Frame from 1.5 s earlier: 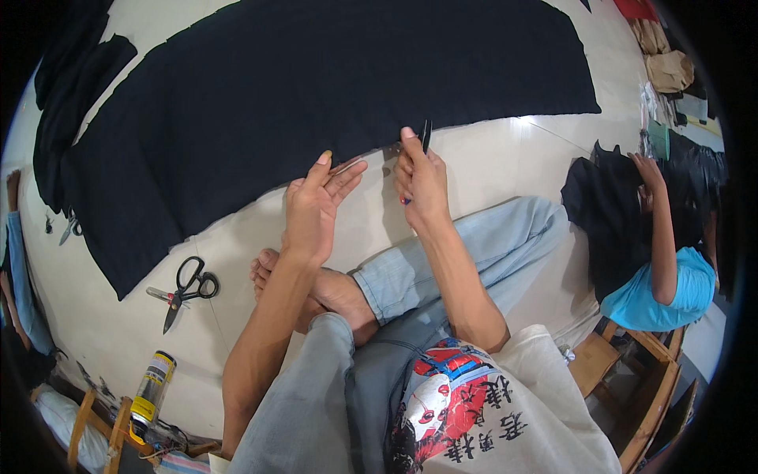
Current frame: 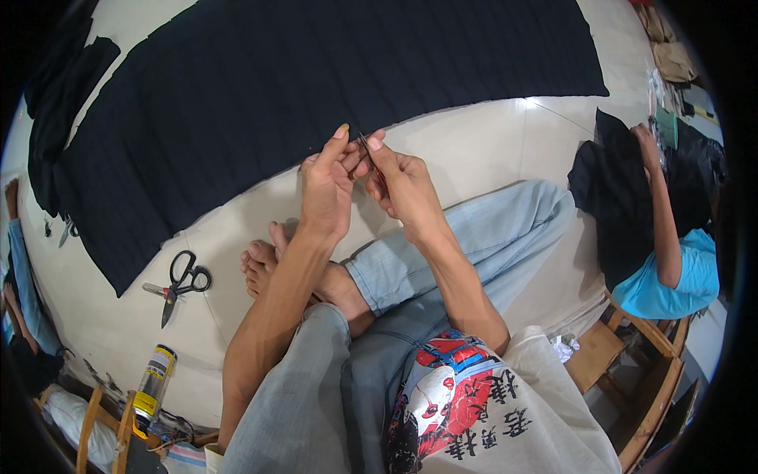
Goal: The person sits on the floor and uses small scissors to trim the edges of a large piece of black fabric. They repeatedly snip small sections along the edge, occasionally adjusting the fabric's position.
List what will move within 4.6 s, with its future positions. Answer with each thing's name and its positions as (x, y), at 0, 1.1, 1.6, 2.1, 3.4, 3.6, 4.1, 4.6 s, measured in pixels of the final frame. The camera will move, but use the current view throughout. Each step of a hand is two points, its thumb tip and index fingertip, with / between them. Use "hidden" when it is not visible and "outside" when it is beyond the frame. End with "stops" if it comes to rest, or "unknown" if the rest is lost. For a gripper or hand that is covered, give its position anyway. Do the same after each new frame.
large black pleated fabric: (314, 77) (328, 46) (350, 47) (343, 52) (370, 46) stops
small thread snips: (367, 149) (454, 106) (450, 116) (396, 133) (469, 107) (455, 107) (423, 126) (423, 129)
left hand: (339, 130)/(354, 142) (345, 115)/(371, 132) (372, 114)/(388, 133) (372, 117)/(387, 135) (401, 107)/(415, 117) stops
right hand: (376, 136)/(363, 177) (435, 94)/(431, 114) (436, 105)/(423, 126) (405, 126)/(390, 163) (448, 96)/(451, 117) (454, 105)/(439, 125) (431, 120)/(415, 150) (430, 124)/(417, 154)

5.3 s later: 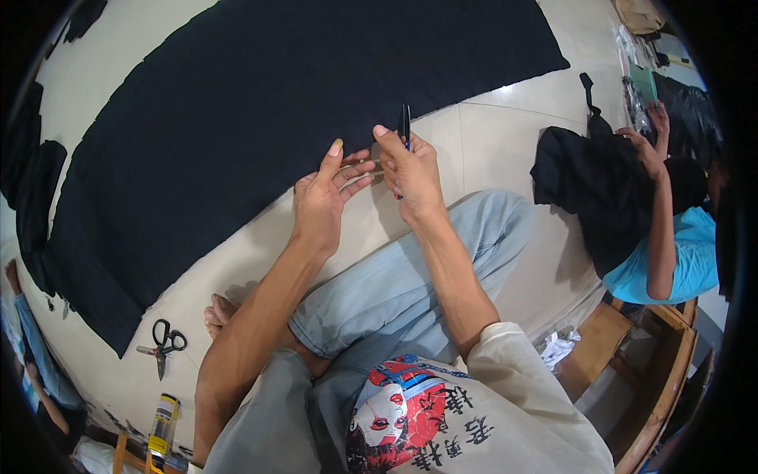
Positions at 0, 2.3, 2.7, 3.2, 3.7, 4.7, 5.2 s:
large black pleated fabric: (282, 92) (308, 85) (307, 84) (307, 84) (320, 71) (281, 103) (278, 107)
small thread snips: (405, 132) (424, 151) (390, 156) (389, 154) (449, 115) (345, 192) (337, 179)
left hand: (336, 144)/(358, 151) (365, 136)/(379, 144) (365, 134)/(374, 139) (367, 134)/(376, 139) (392, 117)/(402, 125) (319, 161)/(332, 185) (313, 160)/(336, 185)
right hand: (382, 124)/(394, 150) (423, 131)/(406, 160) (398, 142)/(383, 179) (397, 144)/(388, 181) (429, 107)/(436, 129) (351, 171)/(330, 199) (343, 172)/(329, 199)

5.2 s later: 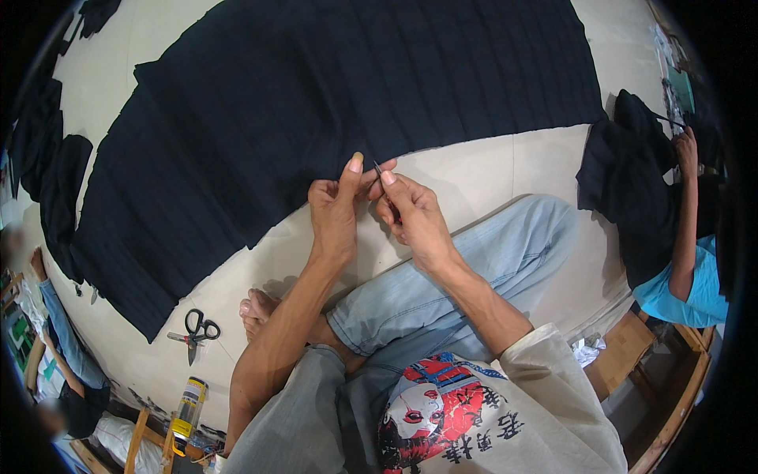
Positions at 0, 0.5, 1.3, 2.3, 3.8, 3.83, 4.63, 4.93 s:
large black pleated fabric: (317, 100) (320, 85) (257, 122) (250, 141) (274, 126) stops
small thread snips: (381, 178) (468, 176) (460, 54) (375, 174) (420, 142) (421, 143) (364, 180) (362, 180)
left hand: (357, 158)/(381, 184) (389, 195)/(388, 206) (218, 171)/(194, 133) (312, 185)/(335, 192) (330, 165)/(358, 166) (332, 164)/(359, 167) (342, 171)/(356, 167) (342, 171)/(356, 167)
right hand: (388, 171)/(372, 199) (469, 170)/(449, 193) (442, 45)/(462, 50) (363, 167)/(366, 187) (398, 137)/(400, 157) (399, 138)/(399, 158) (370, 176)/(367, 208) (369, 176)/(366, 209)

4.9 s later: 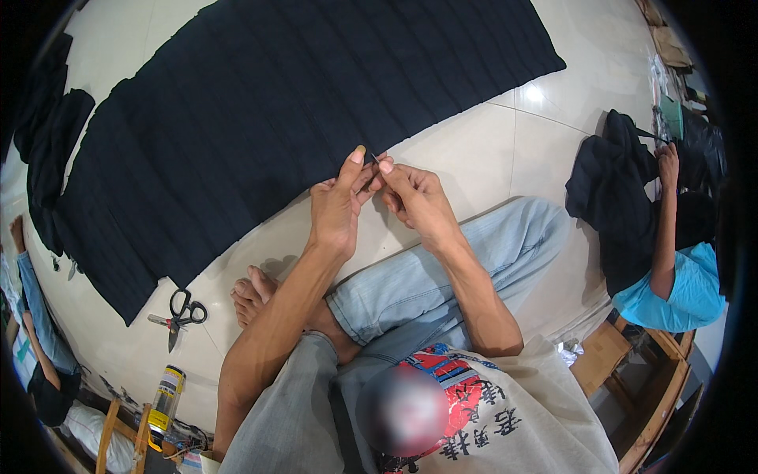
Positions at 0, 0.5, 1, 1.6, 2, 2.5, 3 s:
large black pleated fabric: (302, 104) (303, 103) (327, 88) stops
small thread snips: (379, 164) (420, 165) (455, 133) (404, 161) stops
left hand: (361, 152)/(370, 153) (360, 152)/(372, 156) (390, 131)/(405, 145) (385, 141)/(400, 150) stops
right hand: (386, 160)/(379, 192) (421, 153)/(413, 180) (434, 126)/(434, 145) (415, 153)/(397, 186) (412, 152)/(401, 188) stops

